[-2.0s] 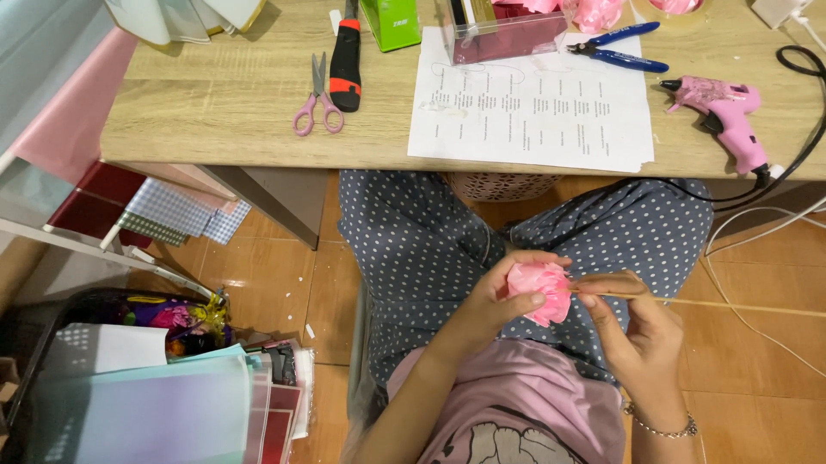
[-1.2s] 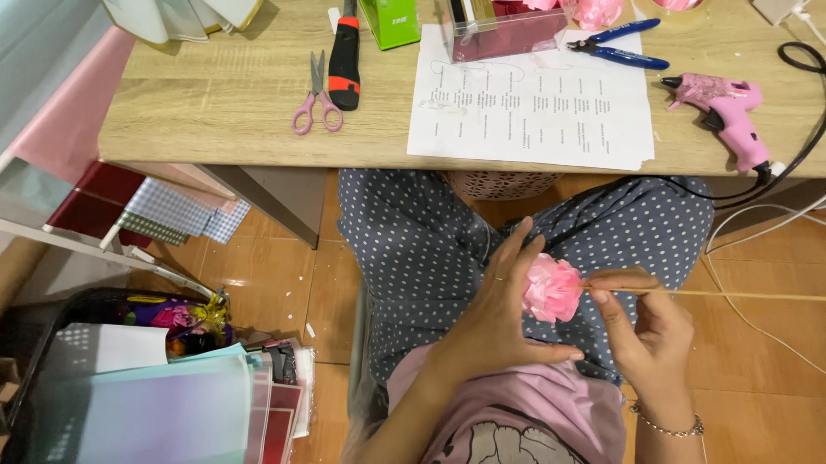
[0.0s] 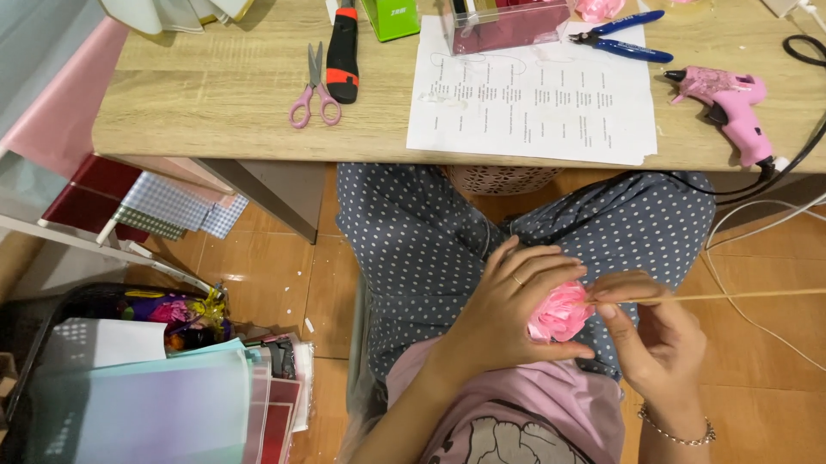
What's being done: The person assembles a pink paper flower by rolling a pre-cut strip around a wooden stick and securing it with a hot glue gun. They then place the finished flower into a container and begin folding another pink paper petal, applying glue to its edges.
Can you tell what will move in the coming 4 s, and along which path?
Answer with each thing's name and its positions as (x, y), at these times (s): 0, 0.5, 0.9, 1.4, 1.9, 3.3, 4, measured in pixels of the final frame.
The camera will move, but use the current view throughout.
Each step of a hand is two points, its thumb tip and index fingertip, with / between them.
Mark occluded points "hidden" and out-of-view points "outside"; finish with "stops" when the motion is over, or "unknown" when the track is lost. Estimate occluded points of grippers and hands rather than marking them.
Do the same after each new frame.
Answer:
pink ribbon flower on a wooden stick: (560, 311) (552, 301) (611, 286) (583, 302) (533, 258) outside outside
left hand: (590, 360)/(582, 271) (584, 363)/(567, 247) (582, 348)/(547, 236) (583, 322)/(582, 263) (539, 272)/(534, 231) (461, 28)/(465, 19) (460, 30)/(464, 13)
right hand: (604, 305)/(599, 303) (596, 303)/(592, 299) (627, 274)/(626, 260) (597, 274)/(591, 274) (644, 254)/(630, 251) outside outside

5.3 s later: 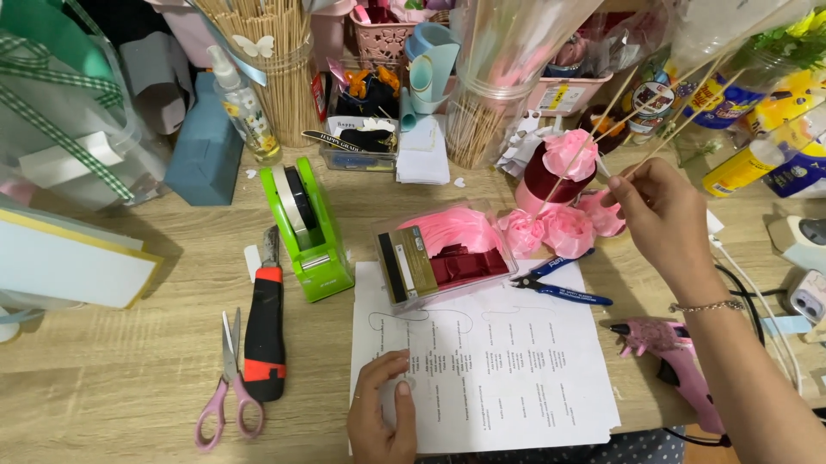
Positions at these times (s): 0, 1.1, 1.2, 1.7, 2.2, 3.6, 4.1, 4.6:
pink ribbon petal piece: hidden hidden hidden hidden hidden hidden (455, 226) (481, 227)
left hand: (400, 384)/(406, 365) (401, 384)/(408, 364) (401, 385)/(407, 363) (400, 384)/(408, 366) (404, 385)/(420, 389) (394, 385)/(416, 394) unknown
right hand: (612, 180)/(622, 195) (593, 182)/(601, 188) (595, 178)/(603, 184) (589, 189)/(606, 187) (623, 183)/(607, 190) (448, 247)/(441, 235) (457, 242)/(459, 241) (488, 218)/(488, 213)

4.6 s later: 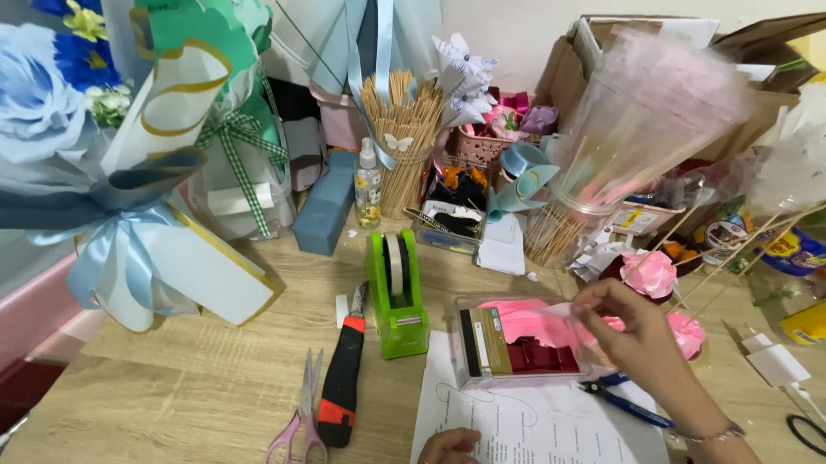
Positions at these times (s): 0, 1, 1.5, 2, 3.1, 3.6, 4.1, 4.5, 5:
pink hot glue gun: outside outside outside (582, 443) (606, 454) outside outside outside outside
pink ribbon petal piece: (568, 322) (541, 457) stops
left hand: (473, 458)/(476, 437) outside outside/(529, 459) outside/(526, 460) outside/(523, 456) outside/(523, 453) outside/(522, 453) outside/(522, 455) outside/(523, 459)

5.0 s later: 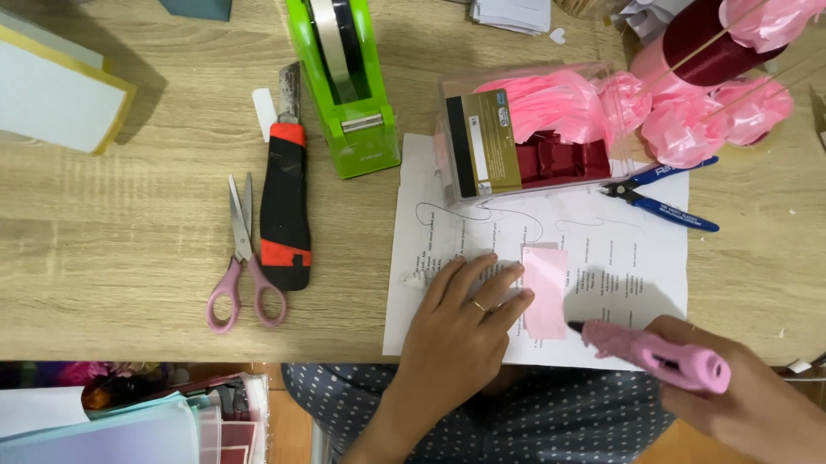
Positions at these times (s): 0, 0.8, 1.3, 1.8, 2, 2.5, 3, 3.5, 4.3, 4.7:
pink hot glue gun: (658, 356) (732, 308) stops
pink ribbon petal piece: (545, 291) (553, 311) (547, 309) (567, 335) (559, 346) (559, 347) (542, 358) (538, 364) (538, 329) (553, 296)
left hand: (494, 314)/(524, 298) (509, 326)/(532, 324) (510, 328)/(534, 327) (525, 344)/(514, 314) (554, 343)/(536, 327) (544, 330)/(551, 335) (550, 332)/(540, 338) (544, 331)/(539, 341) (504, 304)/(506, 309) (523, 333)/(519, 305)
right hand: (665, 387)/(636, 365) (591, 347)/(580, 314) (560, 327)/(565, 319) (589, 342)/(601, 312) (576, 346)/(584, 314) (581, 340)/(568, 320) (555, 335)/(560, 335) (553, 339)/(545, 331) (583, 320)/(556, 308) (560, 314)/(555, 308)

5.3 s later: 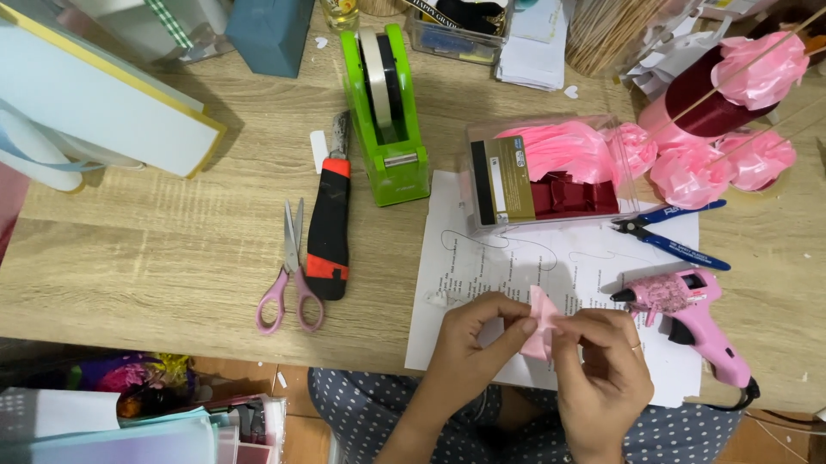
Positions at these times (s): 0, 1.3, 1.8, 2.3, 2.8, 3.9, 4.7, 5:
pink hot glue gun: (685, 304) (685, 304) (685, 304) (685, 304) (685, 304) (685, 304) (724, 369) (604, 362)
pink ribbon petal piece: (541, 324) (537, 332) (543, 313) (574, 194) hidden (582, 195) stops
pink ribbon petal piece: hidden hidden hidden hidden (546, 148) (531, 340) (528, 325) (524, 326)
left hand: (534, 323)/(535, 327) (533, 322)/(535, 335) (534, 324)/(536, 290) (465, 296)/(487, 306) (473, 299)/(478, 325) (524, 320)/(535, 313) (521, 316)/(522, 280) (519, 313)/(525, 279)
right hand: (560, 324)/(558, 324) (560, 325)/(543, 322) (567, 316)/(565, 316) (613, 192)/(618, 186) (561, 156)/(566, 151) (701, 323)/(702, 313) (651, 364)/(650, 341) (580, 365)/(577, 349)

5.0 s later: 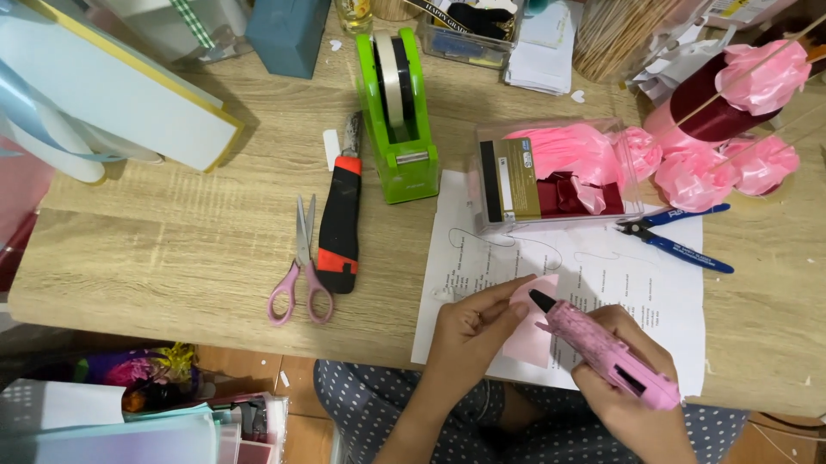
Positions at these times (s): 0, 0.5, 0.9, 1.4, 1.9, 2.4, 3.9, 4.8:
pink hot glue gun: (609, 352) (622, 344) (634, 340) (586, 387) (615, 382) (669, 349) (695, 309) (695, 309)
pink ribbon petal piece: (530, 322) (530, 322) (532, 320) (529, 303) (526, 307) (526, 308) (534, 323) (520, 346)
left hand: (526, 309)/(532, 277) (523, 310)/(529, 277) (523, 307)/(530, 284) (519, 298)/(528, 284) (517, 298)/(525, 280) (515, 299)/(512, 283) (523, 316)/(515, 288) (523, 314)/(525, 319)
right hand: (585, 363)/(582, 347) (595, 365)/(597, 341) (605, 367)/(619, 337) (586, 411)/(581, 400) (607, 408)/(606, 395) (647, 386)/(638, 345) (540, 310)/(556, 330) (538, 334)/(529, 319)

